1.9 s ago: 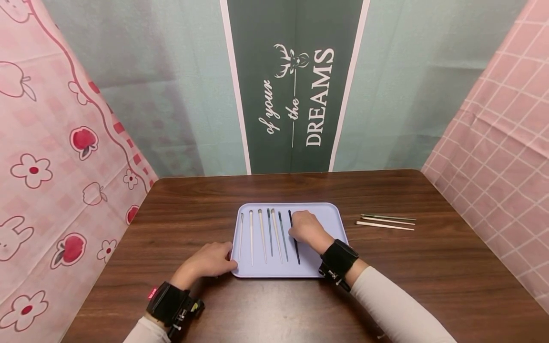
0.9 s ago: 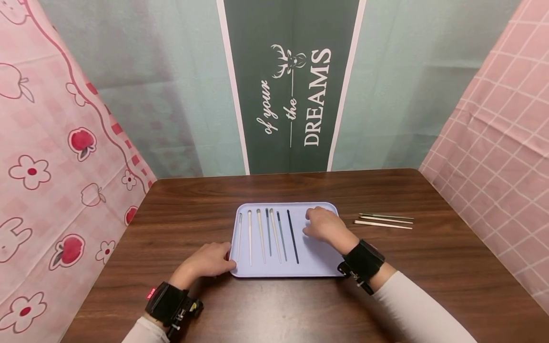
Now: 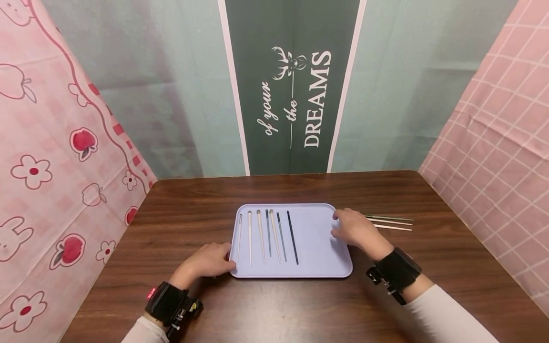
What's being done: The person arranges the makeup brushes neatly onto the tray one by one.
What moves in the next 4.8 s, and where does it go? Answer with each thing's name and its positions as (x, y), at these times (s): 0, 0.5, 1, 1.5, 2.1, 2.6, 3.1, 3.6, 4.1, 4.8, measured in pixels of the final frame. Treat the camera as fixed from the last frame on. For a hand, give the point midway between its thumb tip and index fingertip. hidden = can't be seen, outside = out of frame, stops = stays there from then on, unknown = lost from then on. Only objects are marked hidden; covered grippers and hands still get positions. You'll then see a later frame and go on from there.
right hand: (341, 229) (358, 228) (374, 229) (389, 232) stops

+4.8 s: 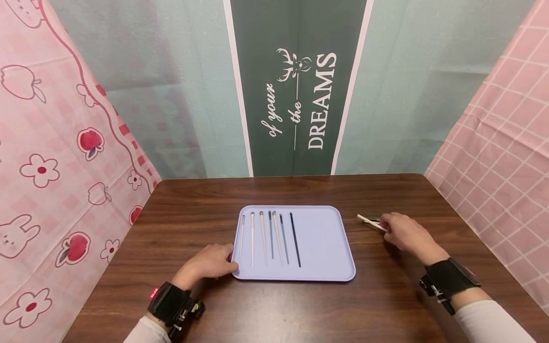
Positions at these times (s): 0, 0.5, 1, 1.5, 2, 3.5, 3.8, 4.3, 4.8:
thick white makeup brush: (383, 229) (375, 230) (370, 232) (362, 231) (351, 232) (316, 236) (312, 238) (308, 239) (307, 239)
right hand: (395, 235) (384, 234) (379, 235) (372, 236) (361, 238) (326, 241) (321, 242) (317, 243) (315, 244)

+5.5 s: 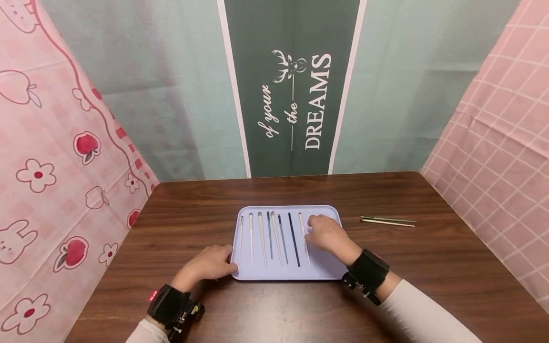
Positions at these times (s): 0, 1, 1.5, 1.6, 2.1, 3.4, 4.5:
right hand: (316, 235) (347, 232) (362, 233) (365, 233) (381, 233) (397, 230) (402, 228)

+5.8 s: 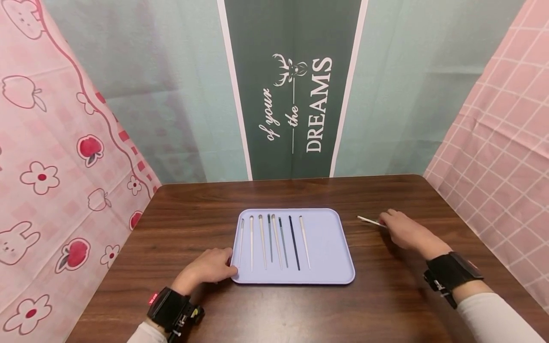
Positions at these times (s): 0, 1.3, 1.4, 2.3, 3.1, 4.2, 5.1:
thin cream makeup brush: hidden (342, 238) (335, 240) (318, 243) stops

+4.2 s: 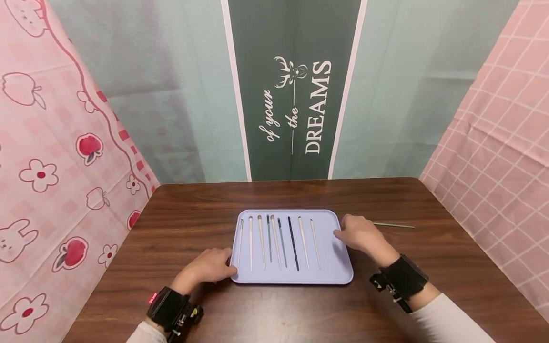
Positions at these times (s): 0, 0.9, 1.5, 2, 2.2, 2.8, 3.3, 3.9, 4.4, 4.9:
green makeup brush: (389, 225) (389, 225) (389, 225) (386, 224) (386, 224) (386, 225) (386, 221) (373, 224) (364, 229) (355, 232)
right hand: (348, 233) (408, 227) (407, 227) (402, 228) (401, 228) (402, 228) (402, 225) (385, 229) (375, 233) (364, 238)

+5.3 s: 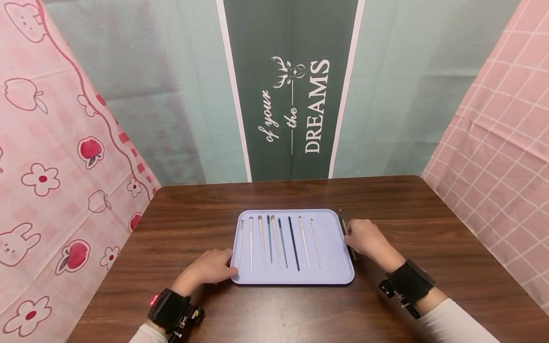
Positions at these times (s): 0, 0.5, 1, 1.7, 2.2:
green makeup brush: (347, 235) (335, 238) (330, 239) stops
right hand: (356, 241) (345, 244) (339, 247) stops

